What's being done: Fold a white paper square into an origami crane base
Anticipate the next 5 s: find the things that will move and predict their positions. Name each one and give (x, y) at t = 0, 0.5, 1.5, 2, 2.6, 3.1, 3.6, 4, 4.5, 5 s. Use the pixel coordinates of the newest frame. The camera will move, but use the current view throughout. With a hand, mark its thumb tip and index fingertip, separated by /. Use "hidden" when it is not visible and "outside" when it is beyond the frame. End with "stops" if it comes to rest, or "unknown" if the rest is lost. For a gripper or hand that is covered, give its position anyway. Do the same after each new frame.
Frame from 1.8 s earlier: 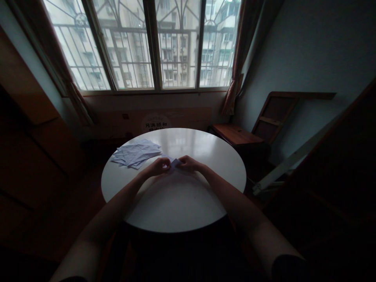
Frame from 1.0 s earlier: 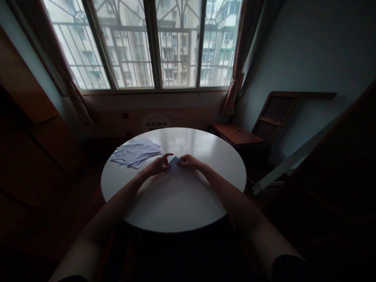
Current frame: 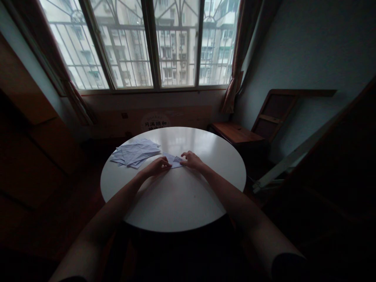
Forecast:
right hand: (181, 163)/(181, 157) (176, 167)/(175, 161) (177, 167)/(175, 162) (179, 164)/(175, 161) (180, 166)/(174, 167) (181, 165)/(174, 165) (184, 162)/(181, 160) (187, 158)/(185, 155) (178, 164)/(175, 165) unknown

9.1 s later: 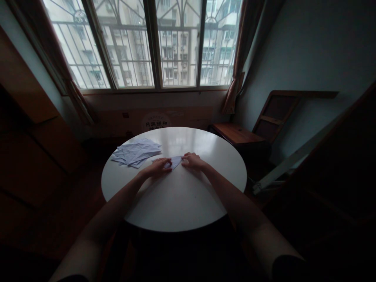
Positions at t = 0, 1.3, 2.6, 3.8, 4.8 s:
folded white origami paper: (176, 162) (176, 162) (178, 162) (176, 161) (174, 148)
left hand: (171, 169)/(171, 165) (171, 170)/(171, 167) (171, 170)/(175, 166) (171, 170)/(174, 162) (167, 154)/(168, 153)
right hand: (182, 164)/(181, 159) (184, 160)/(184, 158) (181, 161)/(179, 160) (179, 161)/(177, 155) (179, 153)/(180, 155)

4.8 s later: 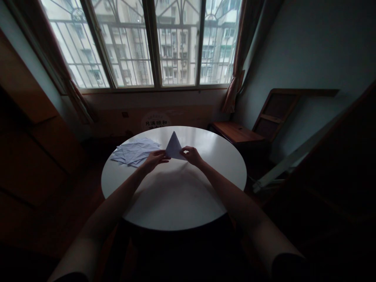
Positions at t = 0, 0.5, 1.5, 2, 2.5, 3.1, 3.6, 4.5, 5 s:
folded white origami paper: (174, 147) (173, 147) (178, 151) (178, 154) (170, 159) (179, 164) (181, 163) (178, 166) (177, 165)
left hand: (167, 153)/(168, 152) (166, 150)/(167, 152) (167, 152)/(167, 153) (166, 153)/(166, 154) (165, 151)/(162, 149) (172, 165)/(169, 161) (175, 170)/(177, 166) (173, 171)/(175, 164) (173, 174)/(176, 164)
right hand: (179, 152)/(180, 155) (177, 153)/(178, 154) (175, 161)/(173, 154) (173, 163)/(171, 156) (184, 143)/(180, 145) (183, 157)/(178, 151) (187, 157)/(181, 152) (180, 164)/(176, 162) (180, 165)/(176, 162)

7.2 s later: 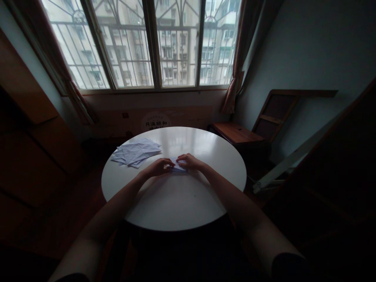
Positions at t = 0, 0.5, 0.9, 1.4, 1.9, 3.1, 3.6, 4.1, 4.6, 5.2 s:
left hand: (171, 169)/(176, 167) (168, 170)/(173, 169) (167, 171)/(173, 170) (170, 168)/(174, 166) (166, 168)/(174, 163) (167, 168)/(174, 164) (164, 169)/(174, 164) (161, 168)/(174, 164) (160, 169)/(173, 164) (165, 166)/(170, 164)

